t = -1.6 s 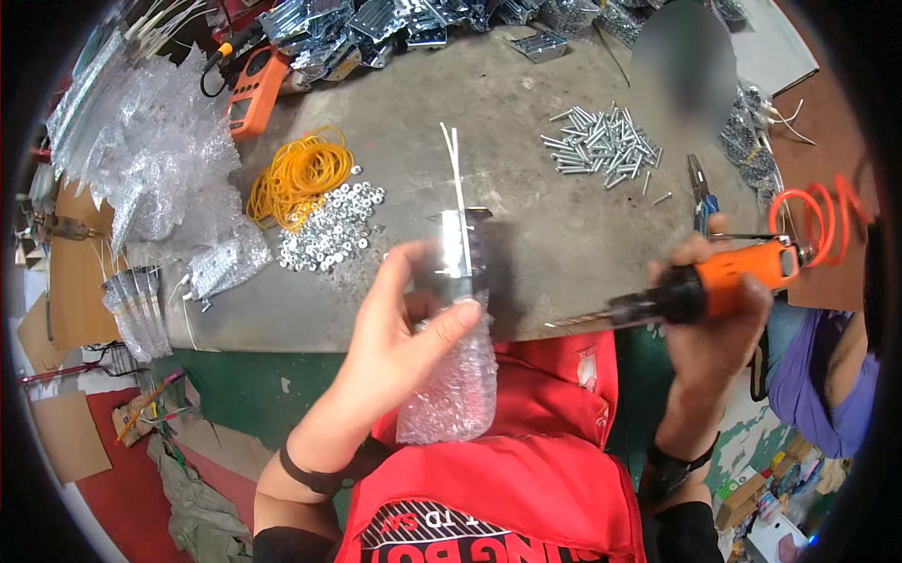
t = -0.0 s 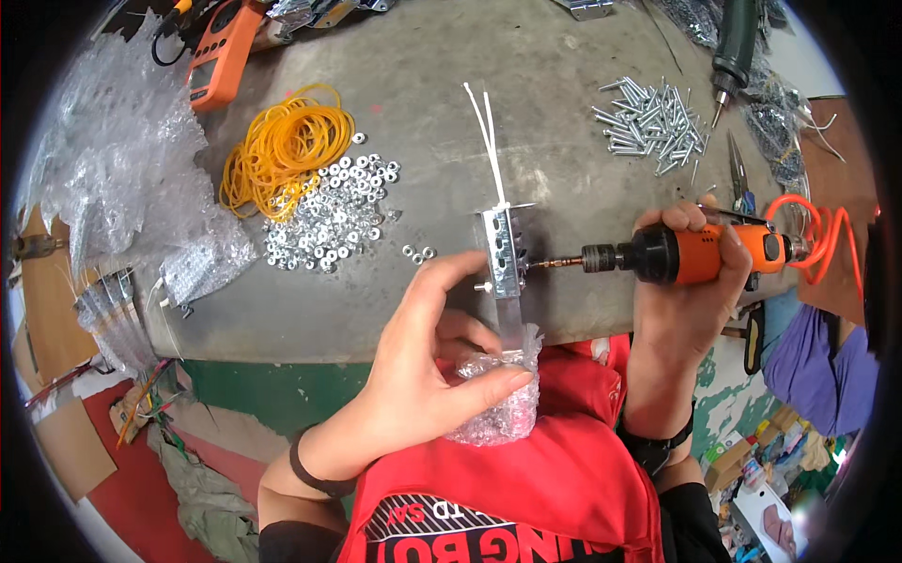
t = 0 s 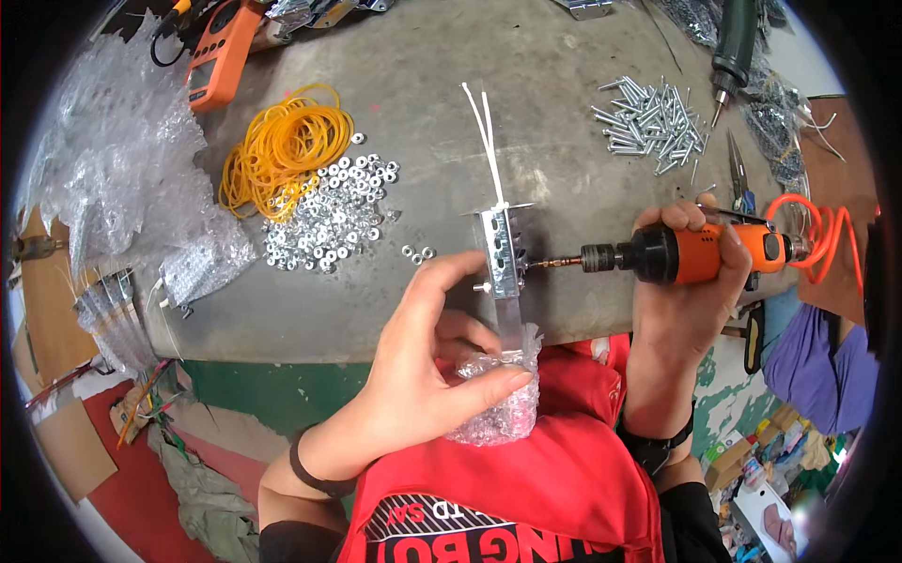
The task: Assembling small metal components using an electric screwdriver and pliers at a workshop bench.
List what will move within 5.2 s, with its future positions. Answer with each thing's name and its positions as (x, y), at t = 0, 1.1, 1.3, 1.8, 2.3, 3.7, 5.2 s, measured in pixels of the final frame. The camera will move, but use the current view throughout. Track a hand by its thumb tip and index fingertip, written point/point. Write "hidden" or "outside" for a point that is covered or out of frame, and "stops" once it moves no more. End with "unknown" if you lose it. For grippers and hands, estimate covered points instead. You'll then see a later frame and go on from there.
bubble-wrapped metal heating element with white wires: (507, 321) (550, 330) (547, 330) (535, 334) (490, 359) (499, 335) (430, 325)
orange power screwdriver: (691, 253) (699, 238) (697, 239) (694, 243) (680, 256) (678, 247) (785, 227)
blue-green handled needle-nose pliers: (741, 190) (741, 190) (741, 190) (741, 190) (741, 190) (741, 190) (665, 303)
left hand: (518, 377)/(481, 261) (491, 300)/(479, 291) (491, 304)/(484, 292) (478, 307)/(472, 299) (446, 327)/(460, 307) (461, 334)/(461, 287) (467, 348)/(440, 315)
right hand: (736, 234)/(710, 199) (729, 209)/(697, 183) (729, 209)/(698, 185) (725, 213)/(693, 188) (721, 220)/(684, 201) (717, 210)/(681, 192) (684, 343)/(695, 280)

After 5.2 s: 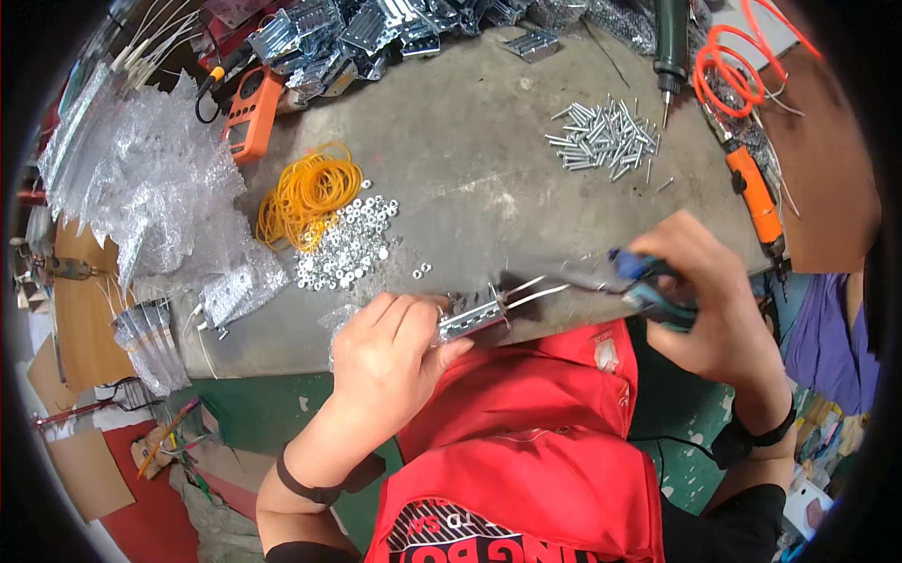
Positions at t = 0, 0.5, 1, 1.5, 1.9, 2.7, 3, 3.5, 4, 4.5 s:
bubble-wrapped metal heating element with white wires: (430, 327) (443, 322) (439, 322) (434, 323) (423, 314) (421, 328) (407, 361) (319, 271) (194, 362) (215, 351)
blue-green handled needle-nose pliers: (627, 281) (589, 309) (582, 315) (610, 317) (563, 292) (687, 244) (700, 225) stops
left hand: (463, 344)/(436, 315) (465, 344)/(447, 309) (462, 334)/(442, 305) (461, 335)/(445, 305) (453, 327)/(428, 304) (416, 344)/(410, 303) (385, 362)/(405, 326) (251, 373)/(239, 327) (225, 363)/(243, 304) (252, 368)/(261, 322)
right hand: (656, 317)/(646, 253) (604, 332)/(588, 271) (593, 338)/(592, 281) (631, 342)/(632, 287) (582, 319)/(583, 272) (689, 273)/(690, 220) (554, 376)/(528, 284) (405, 342)/(392, 278) (315, 312)/(299, 272) (344, 150)/(359, 145)

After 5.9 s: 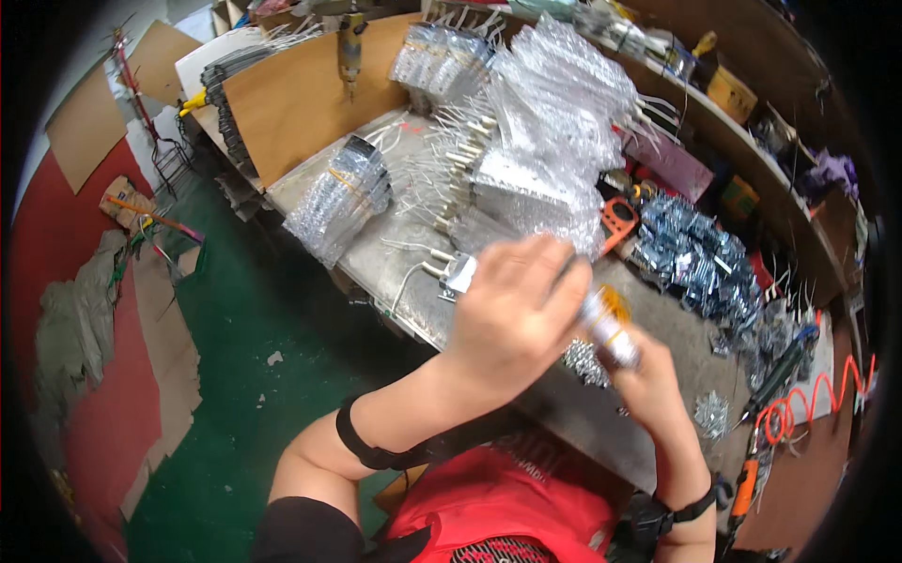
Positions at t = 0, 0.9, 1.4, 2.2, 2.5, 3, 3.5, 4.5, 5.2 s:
bubble-wrapped metal heating element with white wires: (595, 317) (337, 168) (329, 171) (355, 173) stops
bubble-wrapped metal heating element with white wires: (465, 276) (482, 284) (493, 271) (588, 362) (596, 379) (615, 436) (641, 468) (644, 468) (620, 433)
ribbed metal plate: (719, 343) (719, 343) (719, 343) (719, 343) (719, 343) (723, 400) (679, 436) (684, 436) (661, 409)
left hand: (559, 329)/(560, 290) (357, 176)/(328, 123) (352, 205)/(316, 126) (613, 346)/(616, 319) (632, 372)/(632, 342) (650, 406)/(644, 417) (676, 464)/(670, 459) (682, 451)/(672, 462) (665, 400)/(647, 425)
right hand: (606, 360)/(604, 329) (480, 309)/(483, 266) (487, 291)/(499, 249) (640, 359)/(606, 365) (682, 364)/(684, 367) (722, 401)/(721, 395) (689, 434)/(692, 426) (692, 432)/(701, 422) (741, 439)/(741, 435)

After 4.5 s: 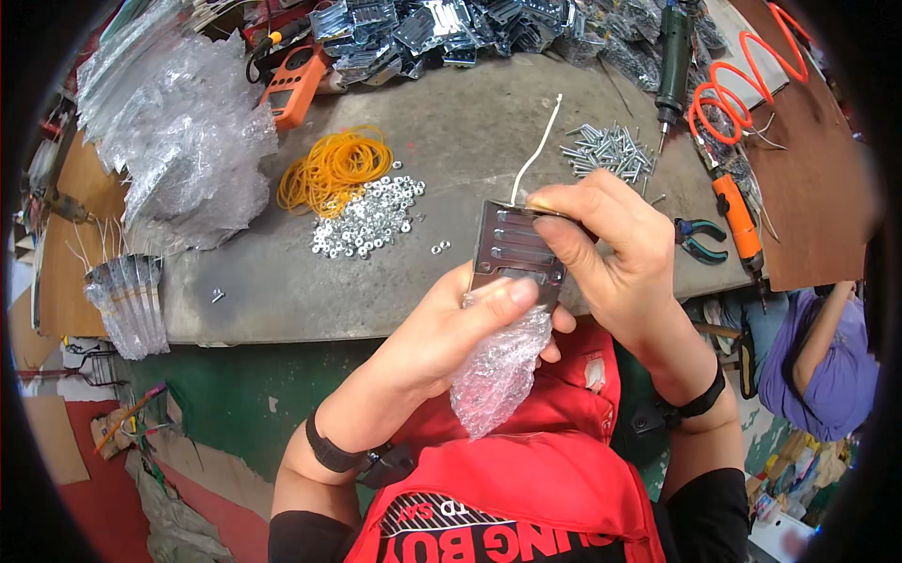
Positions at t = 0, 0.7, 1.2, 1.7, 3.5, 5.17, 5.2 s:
bubble-wrapped metal heating element with white wires: (505, 321) (464, 283) (478, 280) (464, 282) (553, 275) (562, 262) (561, 262)
ribbed metal plate: (520, 248) (468, 225) (479, 211) (468, 218) (551, 214) (557, 184) (555, 185)
silver screw: hidden (663, 198) (646, 179) (649, 172) hidden hidden hidden
left hand: (530, 276)/(558, 280) (444, 220)/(493, 246) (453, 217)/(506, 244) (433, 218)/(495, 242) (367, 75)/(356, 65) (509, 178)/(516, 161) (507, 177)/(514, 161)
right hand: (542, 226)/(545, 203) (676, 170)/(674, 162) (650, 187)/(657, 175) (648, 192)/(642, 171) (556, 293)/(566, 211) (568, 270)/(574, 195) (567, 270)/(573, 195)

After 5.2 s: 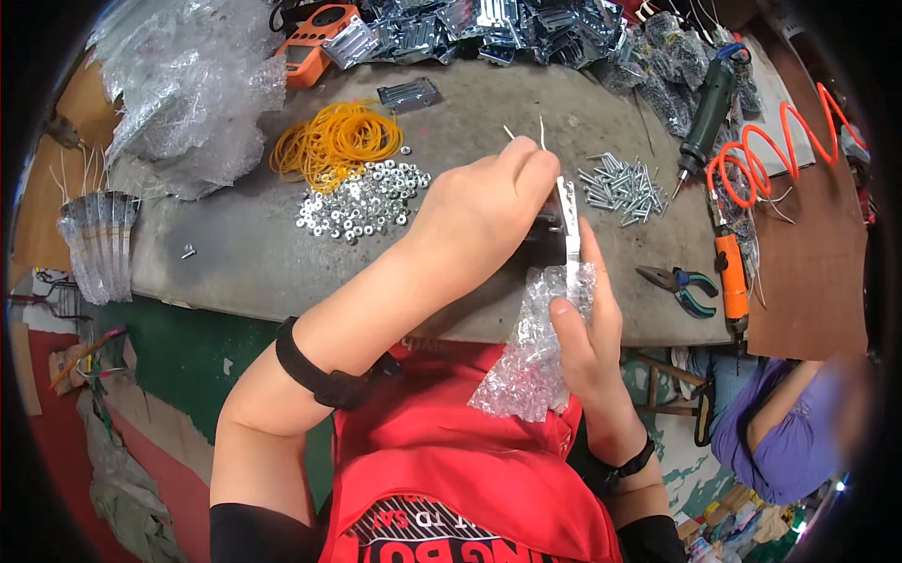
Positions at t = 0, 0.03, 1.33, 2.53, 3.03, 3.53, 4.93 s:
orange power screwdriver: (731, 277) (731, 277) (731, 277) (731, 277) (731, 277) (731, 277) (690, 281)
bubble-wrapped metal heating element with white wires: (557, 289) (556, 289) (555, 287) (560, 280) (556, 273) (541, 277) (477, 307)
ribbed metal plate: (569, 208) (568, 209) (569, 206) (572, 206) (572, 208) (565, 206) (485, 245)
ribbed metal plate: (544, 225) (544, 225) (537, 204) (547, 208) (548, 204) (551, 202) (468, 246)
left hand: (522, 190)/(535, 176) (520, 189)/(534, 175) (511, 180)/(512, 171) (527, 179)/(534, 166) (524, 180)/(530, 168) (537, 264)/(540, 218) (472, 334)/(458, 267)
right hand: (562, 298)/(584, 224) (561, 298)/(584, 223) (558, 303)/(581, 220) (554, 296)/(583, 220) (555, 292)/(584, 219) (532, 300)/(577, 225) (738, 268)/(707, 215)

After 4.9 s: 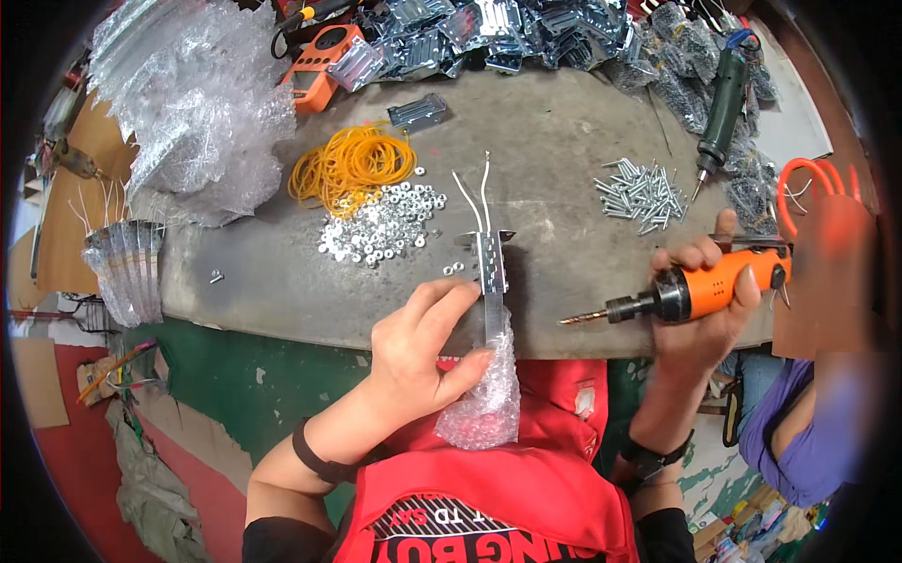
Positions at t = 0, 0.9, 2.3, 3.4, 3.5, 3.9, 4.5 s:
orange power screwdriver: (708, 287) (645, 271) (649, 271) (647, 287) (647, 287) (649, 282) (661, 288)
left hand: (489, 349)/(473, 286) (495, 352)/(475, 286) (467, 297)/(467, 282) (478, 303)/(477, 297) (479, 303)/(477, 297) (489, 319)/(473, 295) (493, 326)/(458, 280)
right hand: (755, 273)/(723, 218) (681, 253)/(662, 229) (685, 253)/(668, 229) (689, 268)/(674, 248) (690, 269)/(674, 249) (691, 266)/(670, 237) (697, 266)/(678, 246)

